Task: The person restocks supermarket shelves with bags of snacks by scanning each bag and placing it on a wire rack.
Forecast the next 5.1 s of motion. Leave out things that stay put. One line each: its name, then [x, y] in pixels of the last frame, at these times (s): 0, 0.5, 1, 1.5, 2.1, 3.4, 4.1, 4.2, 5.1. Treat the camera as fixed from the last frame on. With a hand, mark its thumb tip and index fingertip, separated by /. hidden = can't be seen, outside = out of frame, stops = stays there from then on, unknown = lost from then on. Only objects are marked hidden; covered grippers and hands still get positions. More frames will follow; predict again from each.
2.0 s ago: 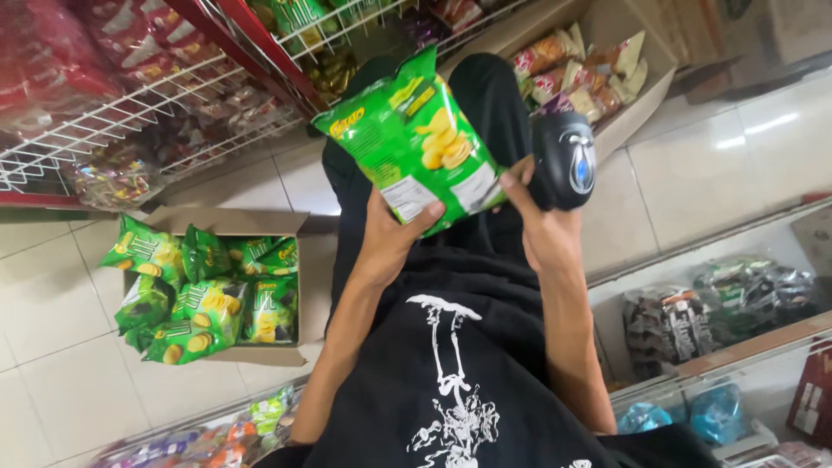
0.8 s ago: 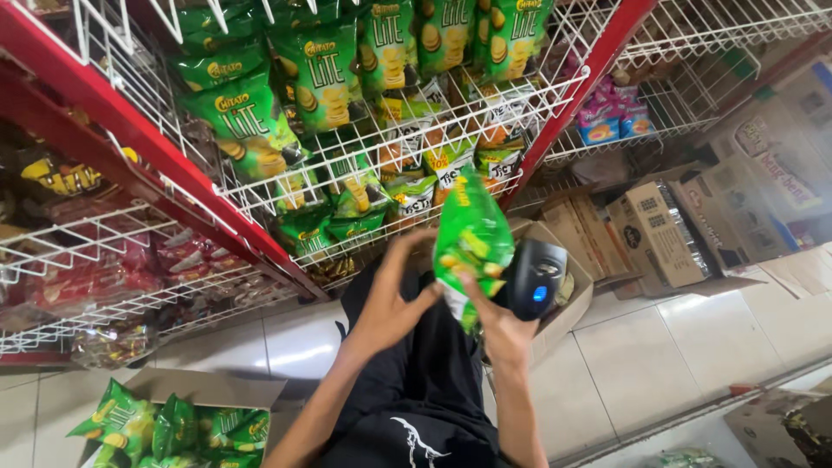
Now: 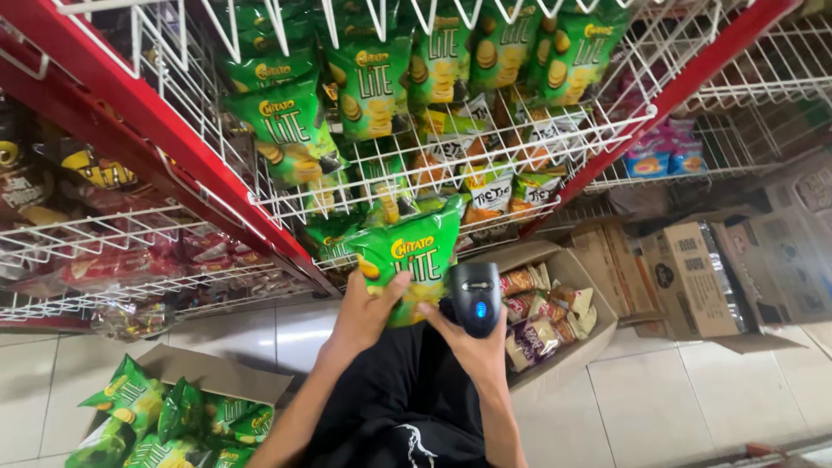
black handheld barcode scanner: [474, 298] [463, 152] [421, 168] [410, 184] [412, 183] [257, 465] [256, 458] [265, 456] [290, 423]
green Chitato Lite chip bag: [408, 260] [364, 82] [372, 101] [380, 96] [387, 83] hidden hidden hidden hidden
green Chitato Lite chip bag: [159, 455] [159, 455] [159, 455] [159, 455] [159, 455] [159, 455] outside outside [147, 463]
left hand: [405, 274]/[404, 263] [367, 108]/[324, 45] [382, 154]/[388, 58] [389, 150]/[405, 59] [389, 143]/[416, 55] outside outside outside outside
right hand: [428, 311]/[450, 295] [439, 164]/[453, 157] [418, 177]/[424, 148] [407, 191]/[412, 163] [407, 191]/[415, 164] outside outside outside [277, 446]/[287, 447]

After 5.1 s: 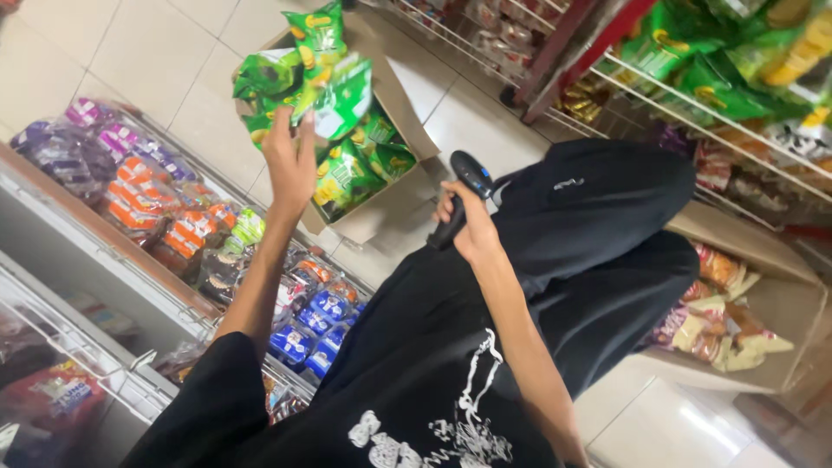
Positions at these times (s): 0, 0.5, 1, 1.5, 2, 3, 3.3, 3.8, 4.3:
black handheld barcode scanner: [469, 175] [805, 291] outside outside outside [733, 432] [721, 399] outside outside
green Chitato Lite chip bag: [335, 99] [786, 194] outside [742, 336] [760, 356] [725, 253] [658, 351] [770, 361] outside
left hand: [311, 116]/[306, 117] [677, 184]/[697, 207] [750, 362]/[772, 298] [661, 355]/[754, 283] [697, 378]/[753, 300] [659, 281]/[701, 242] [641, 315]/[659, 377] [767, 319]/[795, 300] outside
right hand: [447, 184]/[452, 191] [802, 306]/[769, 244] outside [808, 343]/outside outside [693, 397]/[680, 414] [681, 381]/[701, 355] [818, 368]/outside outside

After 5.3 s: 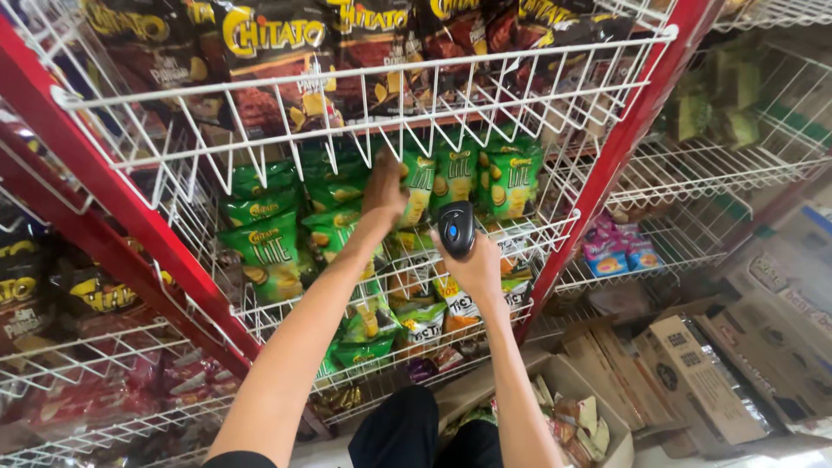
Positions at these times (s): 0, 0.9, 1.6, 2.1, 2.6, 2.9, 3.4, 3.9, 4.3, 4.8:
black handheld barcode scanner: [455, 229] [447, 232] outside outside outside outside outside outside outside outside
left hand: [412, 190]/[385, 143] [407, 204]/[431, 147] outside outside outside outside outside outside outside outside
right hand: [432, 236]/[453, 241] [429, 237]/[441, 241] outside outside outside outside outside outside outside outside

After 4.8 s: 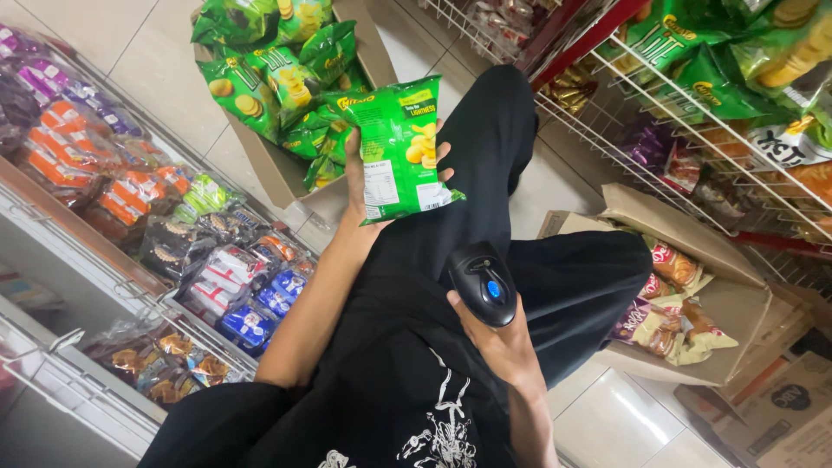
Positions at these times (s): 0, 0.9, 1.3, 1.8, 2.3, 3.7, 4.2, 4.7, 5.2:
black handheld barcode scanner: [482, 283] [754, 391] [776, 432] outside outside hidden [399, 154] [416, 158] [446, 159]
green Chitato Lite chip bag: [399, 149] [648, 243] [772, 274] outside outside hidden hidden hidden hidden
green Chitato Lite chip bag: [238, 91] [238, 91] [238, 91] [238, 91] [238, 91] [238, 91] [273, 69] [266, 77] [308, 95]
left hand: [346, 128]/[423, 111] [712, 260]/[708, 240] outside/[828, 238] outside outside [495, 159]/[486, 141] [308, 76]/[249, 87] [273, 87]/[239, 98] [316, 118]/[280, 104]
right hand: [450, 299]/[466, 318] [690, 325]/[702, 355] [778, 380]/outside outside outside outside [377, 166]/[378, 169] [395, 170]/[398, 176] [422, 168]/[421, 169]

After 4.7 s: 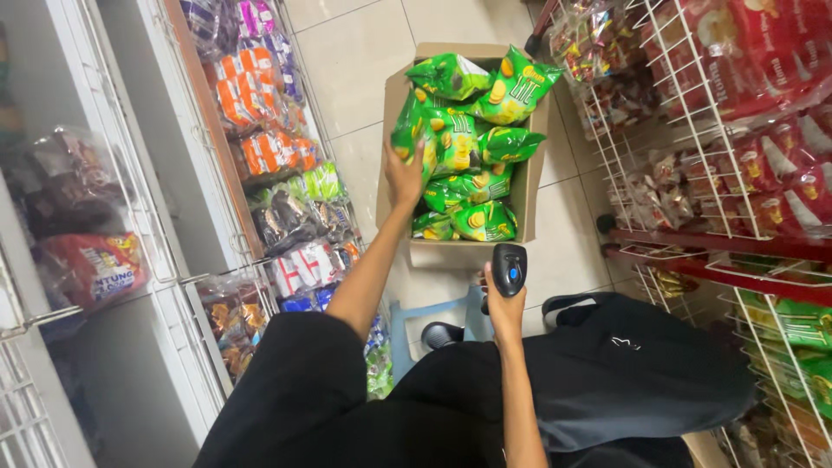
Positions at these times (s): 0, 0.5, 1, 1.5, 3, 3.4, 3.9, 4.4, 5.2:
black handheld barcode scanner: [508, 268] [533, 285] [702, 428] outside outside outside outside outside outside
green Chitato Lite chip bag: [416, 127] [467, 188] [641, 379] outside outside outside outside outside outside
left hand: [425, 145]/[391, 135] [464, 206]/[446, 182] [613, 276]/[646, 312] outside outside outside outside outside outside
right hand: [487, 267]/[483, 271] [511, 280]/[506, 278] [659, 397]/[665, 376] outside outside outside outside outside outside

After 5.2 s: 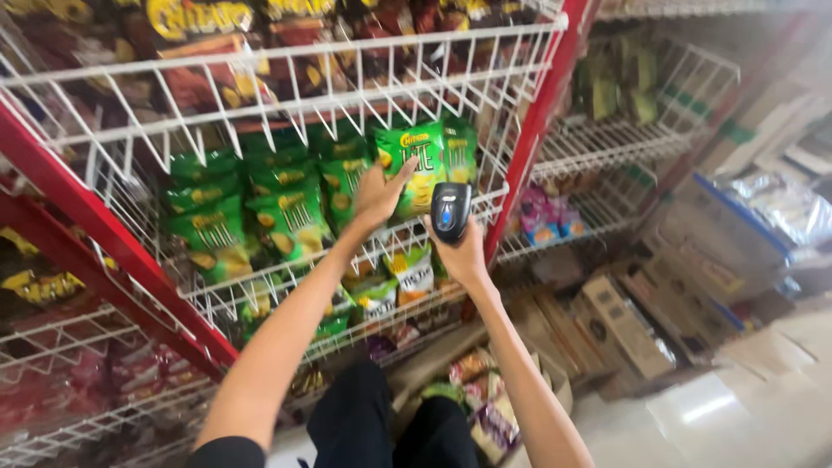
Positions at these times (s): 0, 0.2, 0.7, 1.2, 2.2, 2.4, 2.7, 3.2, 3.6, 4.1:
black handheld barcode scanner: [450, 212] [431, 202] [444, 211] [444, 206] [423, 244] [390, 309] outside outside outside outside
green Chitato Lite chip bag: [412, 166] [413, 151] [420, 172] [419, 159] [384, 214] hidden hidden hidden hidden hidden
left hand: [415, 167]/[397, 170] [419, 152]/[400, 144] [436, 204]/[444, 155] [433, 197]/[442, 142] [323, 359]/[321, 343] outside outside outside outside outside
right hand: [427, 222]/[438, 213] [417, 213]/[426, 199] [423, 219]/[440, 203] [422, 214]/[439, 200] [410, 254]/[438, 234] [351, 341]/[360, 343] outside outside outside outside

